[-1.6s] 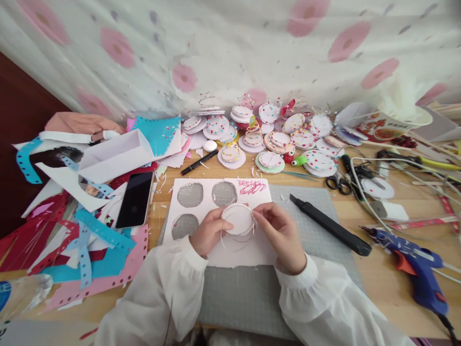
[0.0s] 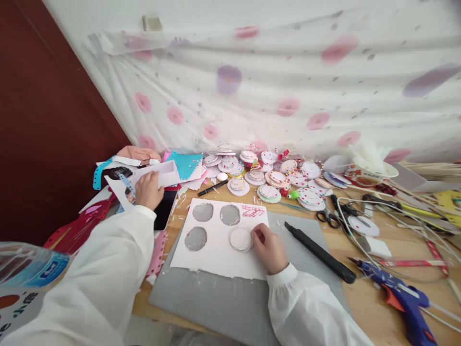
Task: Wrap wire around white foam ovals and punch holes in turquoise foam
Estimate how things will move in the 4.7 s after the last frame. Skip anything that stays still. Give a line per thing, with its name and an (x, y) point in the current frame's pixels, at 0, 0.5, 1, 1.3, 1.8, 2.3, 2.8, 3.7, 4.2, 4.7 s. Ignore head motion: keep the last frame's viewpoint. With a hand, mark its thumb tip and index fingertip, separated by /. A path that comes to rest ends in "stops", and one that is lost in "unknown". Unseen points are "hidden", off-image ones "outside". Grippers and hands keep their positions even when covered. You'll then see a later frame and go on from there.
shallow white box with beads: (157, 175) (141, 157) (213, 211) (210, 213) (212, 212) (213, 203) (213, 203) (213, 203) (216, 195) (219, 190)
turquoise foam sheet with punched edges: (184, 165) (184, 165) (184, 165) (184, 165) (184, 165) (184, 165) (184, 165) (187, 166) (165, 147) (189, 193)
left hand: (164, 187)/(162, 177) (159, 175)/(155, 171) (213, 227)/(217, 227) (212, 230)/(217, 228) (212, 229)/(218, 225) (176, 173)/(176, 169) (186, 180)/(184, 174) (184, 174)/(181, 174) (164, 136)/(156, 138) unknown
right hand: (253, 232)/(253, 236) (260, 235)/(255, 233) (265, 236)/(263, 233) (299, 217)/(298, 216) (291, 209)/(290, 205) (263, 263)/(251, 254) (267, 257)/(259, 245) (234, 222)/(227, 213) (245, 204)/(238, 200) (250, 245)/(250, 220)

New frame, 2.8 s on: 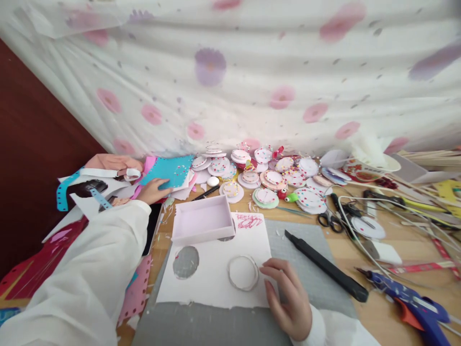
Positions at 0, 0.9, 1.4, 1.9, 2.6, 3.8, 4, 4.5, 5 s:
white foam oval with wire loops: (243, 272) (243, 272) (243, 272) (246, 257) (264, 224) stops
shallow white box with beads: (203, 220) (203, 220) (206, 213) (211, 202) stops
turquoise foam sheet with punched edges: (169, 172) (171, 175) (138, 156) (173, 214) (236, 321) (233, 304) (226, 304) (245, 324) (238, 321)
left hand: (173, 189)/(170, 181) (169, 183)/(165, 184) (136, 143)/(127, 146) unknown
right hand: (271, 285)/(260, 273) (229, 245)/(220, 234) (241, 222)/(232, 217) (249, 265)/(248, 236) (264, 289)/(267, 293) (283, 258)/(280, 252) (306, 264)/(303, 257) (251, 264)/(247, 249) (253, 258)/(244, 256)

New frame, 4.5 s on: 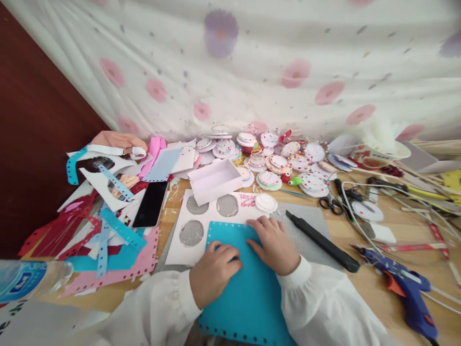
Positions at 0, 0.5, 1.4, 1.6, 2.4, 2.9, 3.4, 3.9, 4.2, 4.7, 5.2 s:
turquoise foam sheet with punched edges: (243, 284) (237, 280) (238, 281) (238, 279) (238, 281) (240, 285) (227, 288) (223, 281) (222, 271) (207, 249) (201, 237)
left hand: (238, 265)/(244, 267) (232, 256)/(237, 225) (243, 259)/(240, 230) (240, 257)/(234, 227) (237, 258)/(234, 228) (237, 268)/(225, 229) (221, 273)/(220, 228) (216, 263)/(217, 216) (209, 224)/(208, 198) (246, 264)/(242, 227) (241, 241)/(227, 209)
right hand: (251, 237)/(248, 224) (253, 231)/(245, 229) (247, 252)/(238, 231) (247, 252)/(239, 233) (247, 253)/(236, 229) (256, 260)/(253, 234) (268, 272)/(266, 248) (269, 275)/(265, 248) (262, 265)/(262, 239) (277, 259)/(270, 238) (322, 255)/(319, 244)

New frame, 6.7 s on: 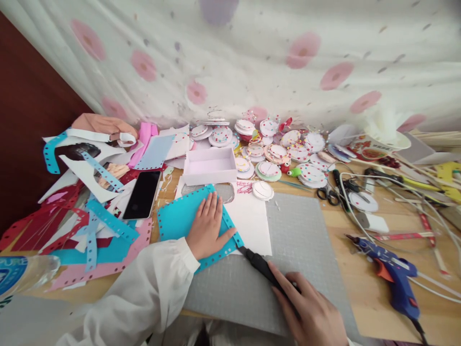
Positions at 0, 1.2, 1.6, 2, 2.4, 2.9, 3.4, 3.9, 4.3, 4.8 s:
black craft knife: (277, 278) (278, 275) (279, 275) (278, 275) (284, 262) (290, 269) (281, 283) (278, 268) (281, 281) (271, 262)
right hand: (281, 293)/(271, 264) (289, 292)/(278, 266) (290, 293)/(280, 268) (288, 290)/(278, 266) (292, 281)/(283, 256) (301, 289)/(293, 263) (298, 299)/(284, 275) (285, 282)/(274, 258) (286, 293)/(281, 265) (276, 271)/(271, 249)

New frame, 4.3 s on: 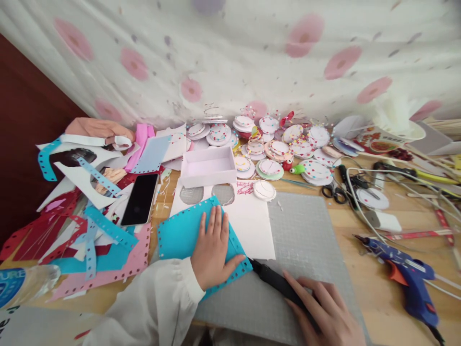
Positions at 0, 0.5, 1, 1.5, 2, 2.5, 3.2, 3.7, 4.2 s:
shallow white box with beads: (208, 166) (208, 166) (208, 166) (208, 166) (208, 166) (208, 166) (208, 166) (208, 166) (192, 174)
turquoise foam sheet with punched edges: (200, 242) hidden hidden hidden (203, 245) (204, 248) (199, 251) (197, 252) (243, 271)
black craft knife: (285, 288) (274, 267) (260, 242) (250, 225) (247, 219) (243, 218) (310, 226) (316, 234) (316, 234)
turquoise punched foam strip: hidden hidden hidden hidden hidden hidden (77, 146) (131, 165) (131, 165)
right hand: (291, 300)/(285, 271) (279, 276)/(274, 253) (265, 249)/(258, 230) (253, 231)/(247, 216) (244, 222)/(242, 208) (246, 222)/(244, 208) (310, 235)/(319, 224) (228, 269)/(241, 276) (297, 272)/(293, 268)

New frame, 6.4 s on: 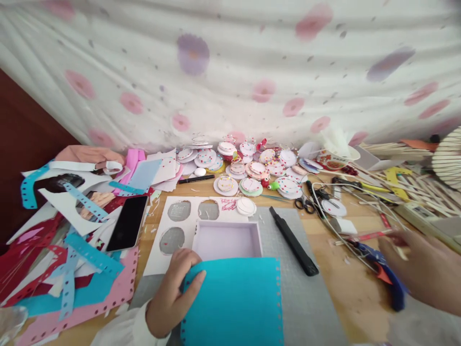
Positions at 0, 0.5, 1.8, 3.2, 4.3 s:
turquoise foam sheet with punched edges: (232, 302) (226, 310) (193, 307) (196, 284) (197, 286)
small green hole punch: (274, 185) hidden (224, 221) (220, 235) (219, 234)
left hand: (202, 269)/(201, 276) (179, 288)/(181, 290) (201, 272)/(188, 290) (215, 232)/(208, 243) (229, 254)/(209, 242)
right hand: (374, 240)/(378, 241) (272, 183)/(271, 187) (223, 226)/(220, 223) (216, 252)/(211, 232) (217, 240)/(214, 235)

